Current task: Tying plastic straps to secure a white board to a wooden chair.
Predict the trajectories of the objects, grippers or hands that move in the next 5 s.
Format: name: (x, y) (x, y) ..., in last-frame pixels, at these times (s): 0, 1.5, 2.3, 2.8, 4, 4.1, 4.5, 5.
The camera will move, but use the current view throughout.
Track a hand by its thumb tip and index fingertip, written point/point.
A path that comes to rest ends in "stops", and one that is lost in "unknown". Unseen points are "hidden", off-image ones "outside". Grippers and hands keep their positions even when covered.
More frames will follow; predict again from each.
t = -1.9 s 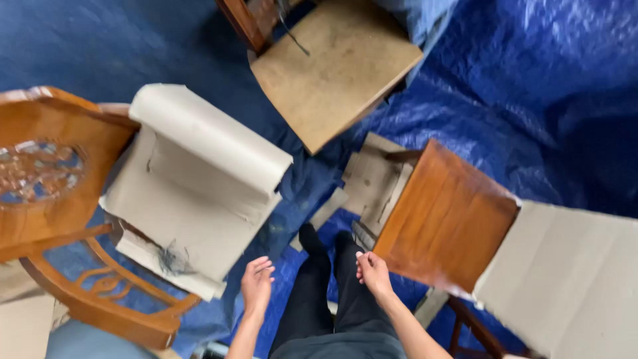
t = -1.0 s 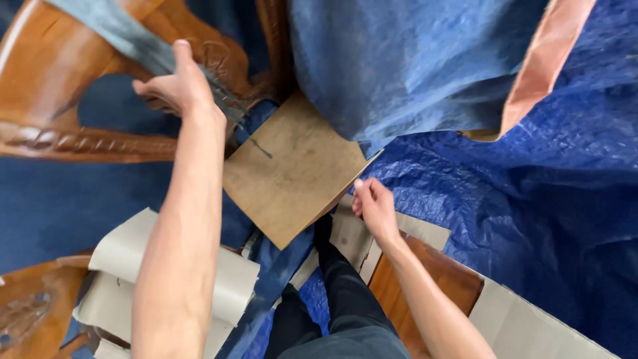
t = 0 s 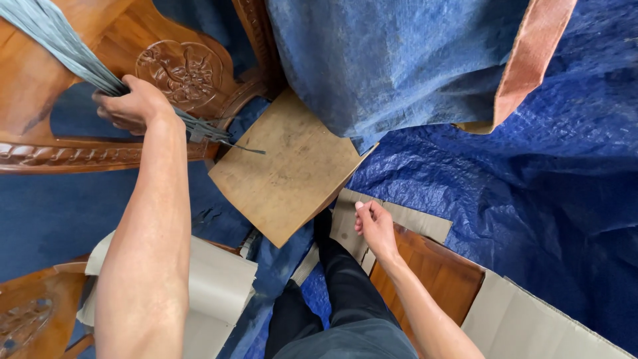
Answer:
bundle of long grey-blue plastic straps: (90, 68) (124, 114) (320, 336) outside outside outside outside outside
left hand: (120, 77)/(106, 84) (175, 160)/(194, 160) outside outside outside outside outside outside
right hand: (360, 205)/(359, 217) (327, 226)/(324, 238) outside outside outside outside outside outside

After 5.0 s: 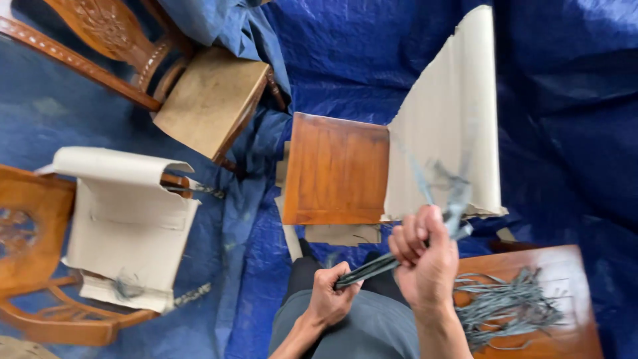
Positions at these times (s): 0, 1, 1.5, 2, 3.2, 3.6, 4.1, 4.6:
bundle of long grey-blue plastic straps: (384, 264) (496, 302) (401, 259) (400, 272) (395, 259) (395, 255) (395, 251) (408, 243)
left hand: (359, 281)/(345, 291) (406, 319)/(394, 320) (392, 274)/(382, 278) (408, 286)/(407, 274) (409, 265)/(395, 275) (404, 255)/(390, 272) (401, 252)/(386, 269) (406, 247)/(391, 261)
right hand: (428, 215)/(426, 236) outside (509, 269)/(509, 275) (409, 256)/(400, 264) (408, 253)/(411, 266) (406, 251)/(409, 266) (408, 248)/(411, 262) (428, 237)/(428, 254)

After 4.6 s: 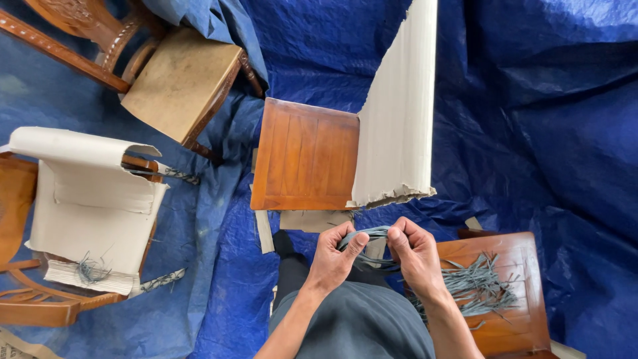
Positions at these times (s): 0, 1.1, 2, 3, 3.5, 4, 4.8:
bundle of long grey-blue plastic straps: (371, 234) (378, 228) (357, 223) (343, 221) (335, 222) (332, 216) (433, 240)
single grey-blue plastic strap: hidden hidden hidden hidden (307, 206) (305, 202) (340, 246)
left hand: (367, 237)/(354, 251) (374, 242)/(372, 225) (355, 229)/(358, 231) (336, 228)/(335, 230) (316, 226)/(319, 226) (316, 224)/(319, 221) (318, 205)/(331, 213)
right hand: (391, 229)/(391, 245) (405, 228)/(402, 238) (366, 236)/(364, 246) (353, 230)/(348, 246) (337, 230)/(335, 235) (333, 226)/(328, 227) (428, 251)/(424, 251)

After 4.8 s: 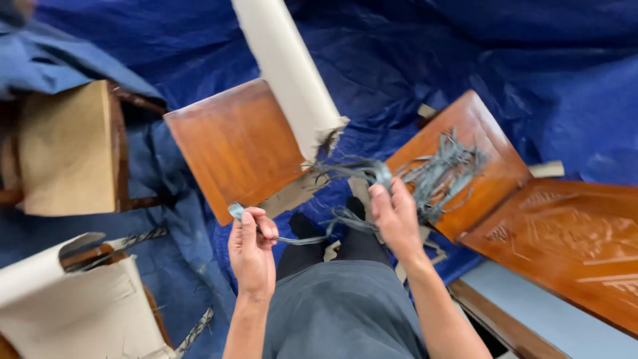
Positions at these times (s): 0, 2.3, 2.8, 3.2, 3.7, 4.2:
bundle of long grey-blue plastic straps: (377, 177) outside hidden hidden hidden hidden
single grey-blue plastic strap: (289, 240) (636, 301) outside outside (618, 247) (547, 223)
left hand: (244, 217)/(262, 216) outside/(617, 262) outside (606, 251)/(576, 256) (578, 238)/(568, 221) (465, 191)/(453, 214)
right hand: (377, 191)/(374, 193) outside unknown

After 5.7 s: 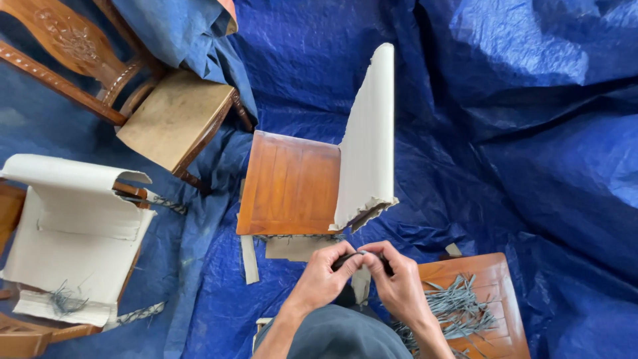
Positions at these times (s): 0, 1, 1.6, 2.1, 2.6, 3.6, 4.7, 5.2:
single grey-blue plastic strap: (359, 255) (338, 259) (339, 250) (390, 174) (389, 68) (356, 79) (366, 139) (366, 149)
left hand: (362, 261)/(358, 270) (340, 261)/(328, 270) (336, 252)/(331, 252) (373, 165)/(367, 175) (376, 64)/(370, 72) (352, 77)/(350, 86) (362, 182)/(363, 174) (363, 201)/(364, 194)
right hand: (366, 259)/(362, 255) (347, 262)/(347, 267) (350, 259)/(350, 259) (413, 180)/(411, 192) (406, 73)/(402, 82) (380, 75)/(379, 82) (379, 180)/(375, 175) (381, 209)/(377, 203)

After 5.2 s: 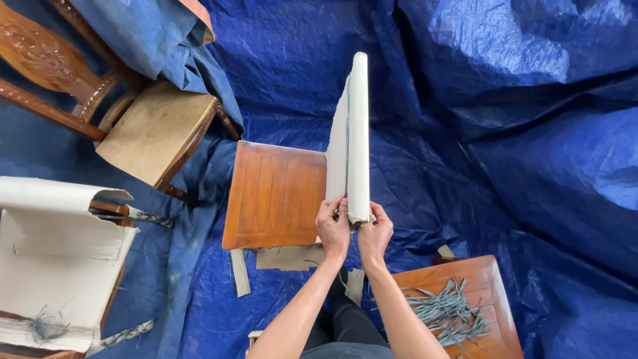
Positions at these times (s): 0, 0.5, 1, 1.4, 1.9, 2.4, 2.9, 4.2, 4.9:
single grey-blue plastic strap: (348, 150) (348, 161) (347, 165) (348, 167) (350, 169) (349, 169) (351, 171) (351, 172) (350, 165)
left hand: (346, 201)/(347, 195) (348, 216)/(348, 210) (350, 223)/(355, 227) (353, 224)/(361, 234) (352, 223)/(359, 236) (347, 234)/(355, 247) (357, 240)/(354, 254) (352, 244)/(350, 259) (348, 227)/(353, 224)
right hand: (365, 209)/(361, 203) (364, 223)/(361, 224) (354, 233)/(353, 235) (354, 243)/(353, 245) (361, 230)/(353, 220) (355, 224)/(353, 223) (356, 223)/(349, 221) (355, 236)/(344, 228) (358, 234)/(354, 231)

